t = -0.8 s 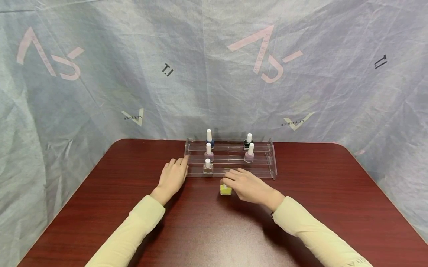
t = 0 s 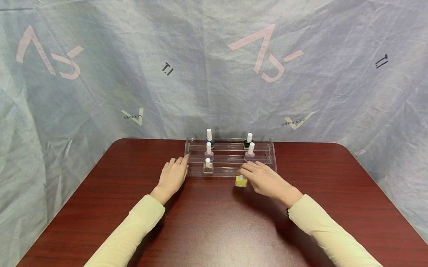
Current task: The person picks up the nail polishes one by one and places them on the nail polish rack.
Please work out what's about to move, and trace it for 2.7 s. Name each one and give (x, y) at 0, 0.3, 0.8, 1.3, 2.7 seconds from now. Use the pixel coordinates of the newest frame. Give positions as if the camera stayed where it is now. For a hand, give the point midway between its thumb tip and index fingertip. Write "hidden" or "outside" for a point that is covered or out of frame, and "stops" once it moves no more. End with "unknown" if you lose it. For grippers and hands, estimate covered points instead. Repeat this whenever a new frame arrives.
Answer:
yellow nail polish bottle: (241, 180) (246, 177) (251, 170) (253, 166) hidden
right hand: (246, 175) (250, 171) (256, 163) (258, 160) unknown

